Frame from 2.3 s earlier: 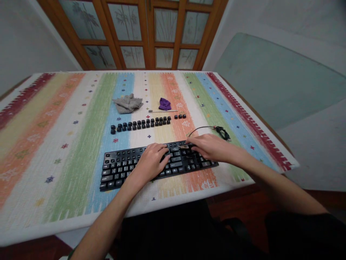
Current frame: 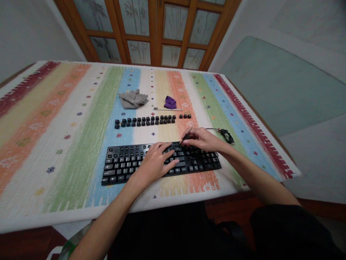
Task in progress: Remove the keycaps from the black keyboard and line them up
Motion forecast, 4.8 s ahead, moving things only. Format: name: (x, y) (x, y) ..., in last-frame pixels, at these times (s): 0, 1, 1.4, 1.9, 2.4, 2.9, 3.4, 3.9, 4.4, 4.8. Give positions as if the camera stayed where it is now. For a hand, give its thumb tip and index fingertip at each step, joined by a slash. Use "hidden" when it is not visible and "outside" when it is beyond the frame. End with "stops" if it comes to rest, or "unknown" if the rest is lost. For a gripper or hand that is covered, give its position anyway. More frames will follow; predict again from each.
black keycap puller with wire end: (187, 136) (183, 147) (183, 136) (184, 136) (180, 133) (179, 134) (184, 144) stops
right hand: (183, 143)/(182, 141) (180, 151)/(178, 149) (178, 141)/(180, 140) (179, 140)/(182, 140) (173, 137)/(179, 139) (174, 140)/(178, 140) (180, 148)/(179, 147) (179, 147)/(179, 145) (180, 150)/(179, 146) (180, 150)/(179, 147)

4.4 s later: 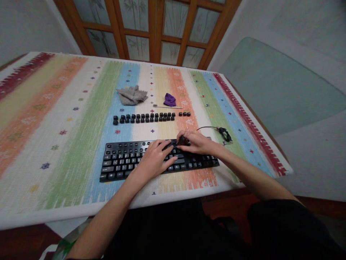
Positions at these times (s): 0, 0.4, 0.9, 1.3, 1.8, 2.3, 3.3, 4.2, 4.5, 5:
black keycap puller with wire end: (183, 141) (183, 142) (184, 142) (184, 143) (184, 142) (182, 135) (184, 143) (183, 139) (184, 133) (184, 133)

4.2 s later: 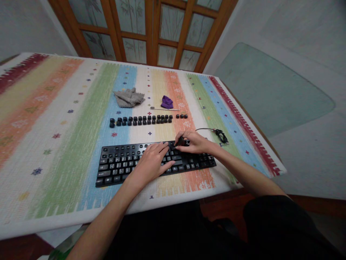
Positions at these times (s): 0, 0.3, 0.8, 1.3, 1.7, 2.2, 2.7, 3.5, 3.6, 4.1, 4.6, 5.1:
black keycap puller with wire end: (181, 142) (181, 135) (182, 135) (179, 133) (176, 132) (181, 131) (192, 125) (193, 129) stops
wide black keycap: hidden (174, 147) (174, 147) (174, 147) (174, 147) (174, 147) hidden hidden hidden hidden hidden (170, 140)
left hand: (174, 162)/(170, 149) (173, 161)/(170, 149) (173, 161)/(170, 149) (173, 159)/(170, 148) (172, 155)/(170, 149) (178, 150)/(170, 149) (179, 146)/(171, 147) (178, 147)/(170, 144) (179, 148)/(173, 143) (181, 147)/(173, 141) (181, 146)/(170, 142) (174, 142)/(166, 139)
right hand: (177, 149)/(176, 145) (176, 146)/(179, 140) (177, 145)/(179, 139) (176, 143)/(177, 137) (173, 142)/(174, 138) (178, 141)/(179, 136) (184, 131)/(187, 129) (186, 135)/(189, 132) stops

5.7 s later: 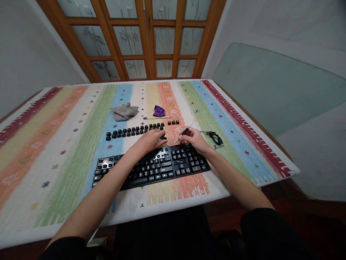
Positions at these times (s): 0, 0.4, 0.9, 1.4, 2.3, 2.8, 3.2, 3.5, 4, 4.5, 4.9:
black keycap puller with wire end: (184, 132) (185, 132) (187, 132) (187, 131) (185, 133) (181, 142) (181, 145) (164, 154) (161, 151) (178, 141) (186, 146)
wide black keycap: (163, 138) (164, 140) (167, 128) stops
left hand: (166, 141)/(164, 138) (162, 143)/(162, 143) (168, 130)/(167, 129) (168, 128)/(167, 128) (157, 134)/(151, 141) (152, 153)/(151, 155) (151, 153)/(153, 148) (157, 156)/(160, 143) (155, 156)/(158, 149) (157, 155)/(158, 146) (161, 165)/(163, 157)
right hand: (177, 138)/(181, 136) (178, 137)/(182, 136) (180, 137)/(184, 135) (180, 137)/(184, 135) (179, 140)/(180, 137) (178, 150)/(172, 138) (178, 151)/(172, 137) (166, 159)/(161, 158) (166, 153)/(158, 146) (174, 147)/(173, 142) (182, 152)/(180, 149)

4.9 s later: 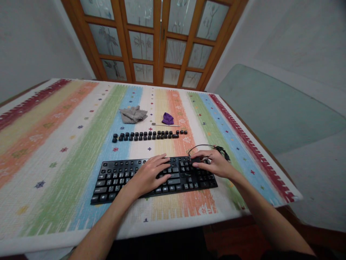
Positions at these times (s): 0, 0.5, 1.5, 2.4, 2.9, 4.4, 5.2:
black keycap puller with wire end: (197, 159) (196, 158) (197, 154) (197, 158) (198, 159) (185, 162) (190, 156)
right hand: (193, 165)/(190, 161) (192, 162)/(187, 159) (187, 157)/(187, 158) (193, 165)/(191, 154) (192, 164)/(192, 164) (182, 165)/(179, 163) (185, 161)/(184, 161)

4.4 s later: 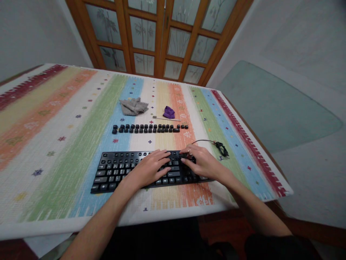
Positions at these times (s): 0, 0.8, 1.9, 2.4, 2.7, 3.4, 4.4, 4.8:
black keycap puller with wire end: (185, 155) (191, 151) (198, 144) (200, 146) (203, 144) (202, 149) (218, 148) (220, 150)
small black keycap: hidden (182, 155) (181, 148) (184, 146) (187, 144) (191, 147) (183, 129) (182, 128)
left hand: (170, 169)/(171, 162) (169, 169)/(171, 162) (185, 153)/(177, 146) (186, 149)/(183, 145) (190, 148)/(186, 144) (193, 151)/(191, 146) (183, 134)/(186, 133) (183, 131)/(188, 128)
right hand: (183, 159)/(180, 156) (186, 154)/(184, 155) (193, 150)/(191, 145) (195, 149)/(193, 145) (198, 148)/(195, 144) (197, 153)/(193, 148) (212, 151)/(210, 147) (215, 152)/(214, 148)

